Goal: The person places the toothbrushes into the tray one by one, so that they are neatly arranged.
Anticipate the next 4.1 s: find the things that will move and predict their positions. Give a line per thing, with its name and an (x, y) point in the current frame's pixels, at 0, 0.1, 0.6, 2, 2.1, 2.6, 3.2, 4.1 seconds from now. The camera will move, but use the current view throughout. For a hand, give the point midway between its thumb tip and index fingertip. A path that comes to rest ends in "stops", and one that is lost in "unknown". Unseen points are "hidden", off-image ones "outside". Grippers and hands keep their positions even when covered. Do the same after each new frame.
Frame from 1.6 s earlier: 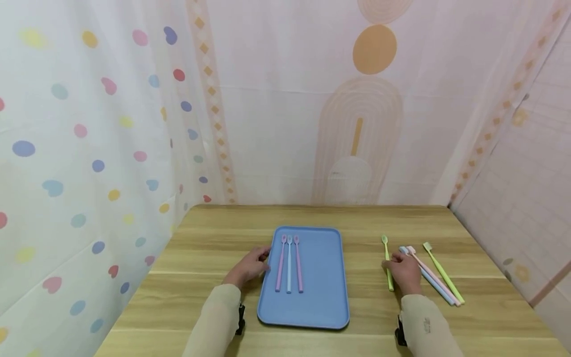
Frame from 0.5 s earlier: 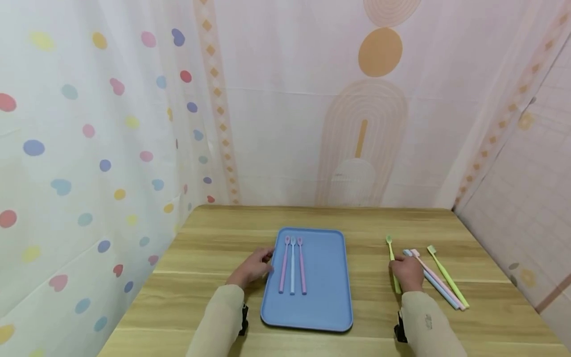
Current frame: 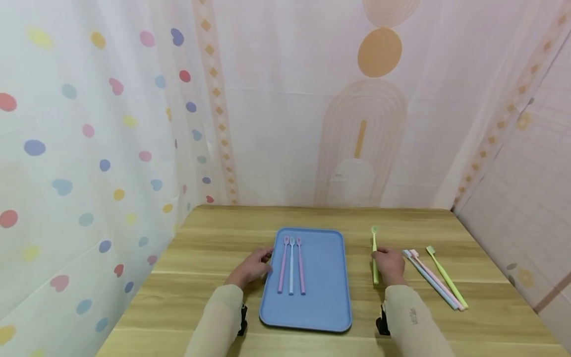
lime green toothbrush: (375, 256) (370, 254) (351, 250) (310, 265) stops
right hand: (360, 251) (356, 250) (337, 247) (295, 260) (295, 260) (295, 260) (297, 257) (306, 243)

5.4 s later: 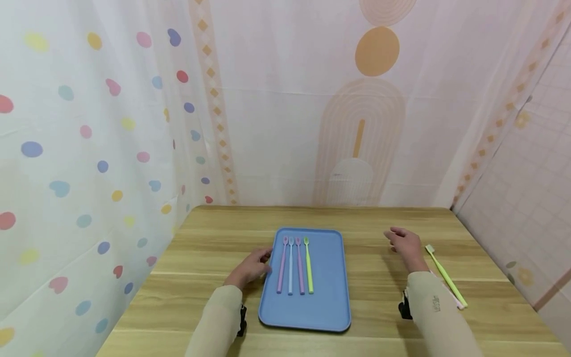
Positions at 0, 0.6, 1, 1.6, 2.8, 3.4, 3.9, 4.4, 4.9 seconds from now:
lime green toothbrush: (446, 276) (446, 276) (446, 276) (446, 276) (446, 273) (447, 265) (448, 259) (433, 249) (404, 242)
right hand: (373, 229) (412, 235) (433, 247) (430, 261) (426, 266) unknown

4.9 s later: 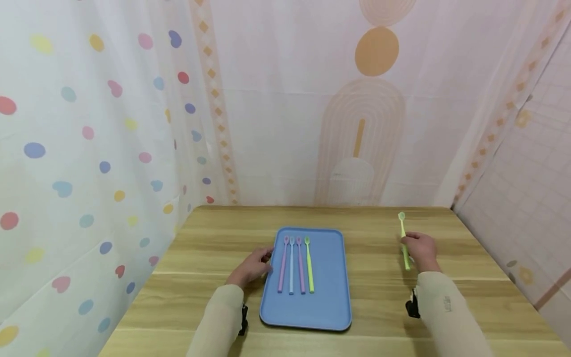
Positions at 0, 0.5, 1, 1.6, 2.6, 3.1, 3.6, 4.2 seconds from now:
lime green toothbrush: (404, 241) (378, 243) (341, 249) (320, 262) stops
right hand: (389, 237) (362, 238) (326, 244) (306, 255) (304, 256) (316, 241) (309, 252) (304, 256)

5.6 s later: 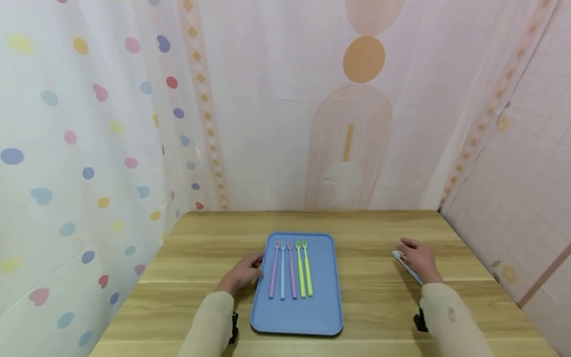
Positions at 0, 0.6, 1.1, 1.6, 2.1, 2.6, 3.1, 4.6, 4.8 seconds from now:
light pink toothbrush: (426, 279) (426, 279) (425, 277) (425, 275) (426, 274) (427, 272) (410, 257) (324, 259) (320, 261)
right hand: (384, 241) (408, 266) (406, 267) (404, 267) (405, 268) (406, 265) (392, 251) (309, 253) (305, 255)

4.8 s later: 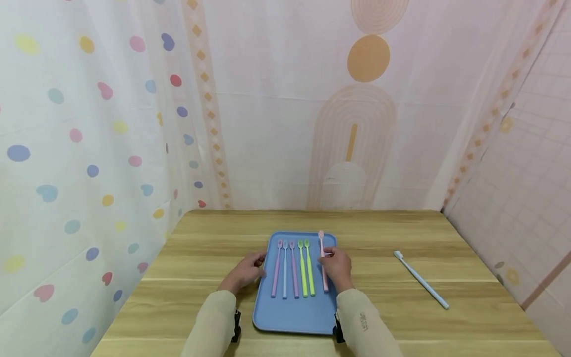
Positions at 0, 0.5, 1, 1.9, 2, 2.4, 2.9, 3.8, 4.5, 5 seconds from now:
right hand: (308, 255) (303, 258) (302, 260) (308, 249) (309, 249) (323, 244) (350, 242) (403, 263) (401, 270) (400, 271)

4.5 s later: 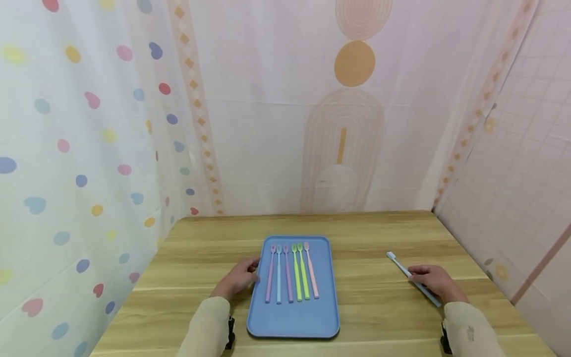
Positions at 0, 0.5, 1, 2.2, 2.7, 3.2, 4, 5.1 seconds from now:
light blue toothbrush: (413, 279) (413, 278) (413, 271) (383, 258) (357, 257) (340, 256) (322, 263) (319, 269)
right hand: (394, 270) (393, 271) (393, 263) (366, 252) (343, 251) (326, 253) (308, 257) (306, 265)

